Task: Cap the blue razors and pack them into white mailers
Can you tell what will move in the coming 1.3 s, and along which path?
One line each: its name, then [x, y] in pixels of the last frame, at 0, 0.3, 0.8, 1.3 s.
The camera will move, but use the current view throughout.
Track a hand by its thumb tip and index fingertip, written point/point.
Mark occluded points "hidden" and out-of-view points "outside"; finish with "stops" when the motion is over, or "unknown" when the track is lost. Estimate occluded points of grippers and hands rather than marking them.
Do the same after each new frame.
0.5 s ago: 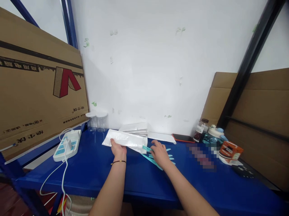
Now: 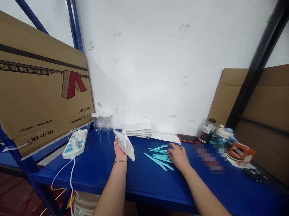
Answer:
white padded mailer: hidden [121, 139] [116, 148] [116, 148]
right hand: [170, 152]/[168, 153] [168, 153]/[167, 153] [164, 150]/[163, 144] [163, 160]/[159, 151]

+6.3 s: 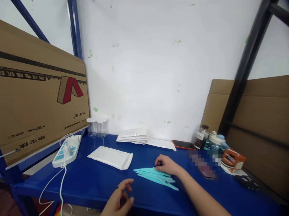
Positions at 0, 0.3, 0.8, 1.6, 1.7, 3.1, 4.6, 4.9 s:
right hand: [157, 168]/[157, 166] [158, 163]/[158, 163] [161, 160]/[161, 161] [162, 167]/[162, 166] [161, 167]/[161, 166] [164, 168]/[166, 168] [166, 166]/[167, 166] [165, 164]/[167, 162]

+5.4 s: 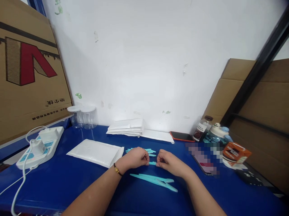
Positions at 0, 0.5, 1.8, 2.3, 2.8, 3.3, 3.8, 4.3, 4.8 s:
light blue razor: [155, 182] [155, 182] [155, 182] [157, 175] [146, 156] [145, 151] [149, 154] [149, 176] [149, 176]
clear razor cap: hidden hidden hidden hidden hidden [165, 166] [161, 156] [161, 172] [161, 172]
left hand: [146, 163]/[146, 163] [147, 162]/[146, 159] [151, 168]/[149, 165] [151, 169]/[149, 161] [143, 158]/[141, 158] [143, 152]/[144, 152] [145, 154]/[147, 155] [140, 159]/[139, 153] [137, 155]/[136, 151]
right hand: [159, 164]/[161, 165] [169, 180]/[168, 175] [157, 165]/[161, 170] [168, 175]/[169, 169] [172, 162]/[173, 162] [167, 166]/[167, 165] [161, 157]/[162, 158] [165, 157]/[162, 158] [166, 160]/[164, 160]

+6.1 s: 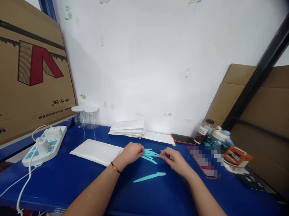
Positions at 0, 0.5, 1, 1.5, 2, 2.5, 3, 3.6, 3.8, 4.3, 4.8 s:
light blue razor: [149, 153] [149, 153] [150, 170] stops
light blue razor: hidden hidden [148, 159] [147, 160] [148, 161] [149, 164] [150, 168] stops
light blue razor: hidden hidden hidden hidden hidden hidden [143, 155] [146, 158] [148, 160] [147, 160] [149, 163]
clear razor cap: [162, 156] [162, 155] [161, 172] stops
clear razor cap: hidden hidden hidden hidden hidden hidden [170, 160] [159, 161] [157, 161] [157, 162] [155, 164]
left hand: [143, 153]/[143, 156] [143, 151]/[142, 155] [145, 161]/[146, 160] [143, 160]/[143, 159] [145, 161]/[144, 161] [148, 164]/[146, 164] [143, 156]/[143, 155] [146, 159]/[146, 160] [148, 161]/[147, 161] [147, 160]/[146, 161] [150, 164]/[149, 164]
right hand: [163, 156]/[161, 158] [165, 155]/[164, 157] [170, 161]/[168, 161] [167, 167]/[165, 166] [164, 167]/[161, 165] [161, 167]/[160, 167] [173, 159]/[171, 159] [161, 160]/[158, 162] [160, 161]/[157, 163] [161, 161]/[159, 163] [158, 163]/[156, 165]

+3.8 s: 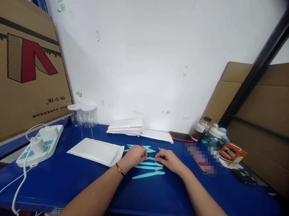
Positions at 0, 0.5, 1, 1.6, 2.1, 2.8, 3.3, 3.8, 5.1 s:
light blue razor: [146, 158] [146, 158] [147, 161] [143, 163] stops
light blue razor: hidden hidden hidden [137, 147] [141, 145] [149, 146] [146, 158] stops
light blue razor: hidden hidden hidden hidden hidden hidden hidden [141, 149] [147, 150]
clear razor cap: hidden hidden hidden [160, 150] [160, 145] [162, 144] [157, 157] [159, 160] [159, 160]
clear razor cap: hidden hidden hidden hidden hidden hidden hidden [164, 150] [157, 150]
left hand: [146, 158]/[145, 158] [145, 158]/[144, 159] [148, 161]/[147, 161] [132, 151]/[132, 151] [136, 144]/[136, 147] [145, 146]/[142, 155] [146, 153]/[142, 154] [136, 148]/[135, 152] [144, 148]/[143, 152]
right hand: [158, 159]/[155, 161] [159, 159]/[157, 161] [156, 160]/[154, 162] [162, 151]/[161, 152] [162, 146]/[160, 145] [166, 145]/[163, 143] [159, 158]/[158, 159] [165, 150]/[165, 151] [159, 145]/[159, 150]

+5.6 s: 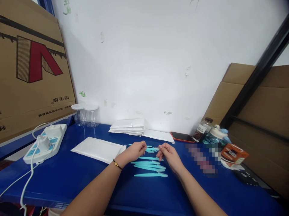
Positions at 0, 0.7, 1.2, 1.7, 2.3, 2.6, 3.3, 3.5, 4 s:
light blue razor: [149, 149] [150, 158] hidden hidden hidden hidden hidden hidden hidden
light blue razor: hidden hidden [145, 149] [149, 155] stops
clear razor cap: [158, 149] [160, 161] hidden hidden hidden hidden hidden hidden hidden
clear razor cap: hidden hidden [163, 153] [156, 156] [158, 156] hidden hidden hidden hidden
clear razor cap: hidden hidden hidden hidden [173, 157] [161, 154] [159, 153] stops
clear razor cap: hidden hidden hidden hidden [179, 165] [179, 165] [179, 165] [178, 165] [167, 153]
left hand: [146, 148]/[145, 151] [145, 155]/[145, 157] [143, 150]/[142, 152] [147, 153]/[147, 156] [143, 149]/[143, 150] [145, 151]/[145, 152] [146, 150]/[146, 149] [140, 147]/[141, 144] [142, 148]/[142, 151]
right hand: [160, 145]/[161, 150] [172, 145]/[172, 149] [166, 154]/[163, 155] [159, 156]/[153, 157] [175, 159]/[175, 159] [164, 156]/[163, 155] [165, 153]/[162, 152] [179, 162]/[176, 158] [169, 152]/[166, 154]

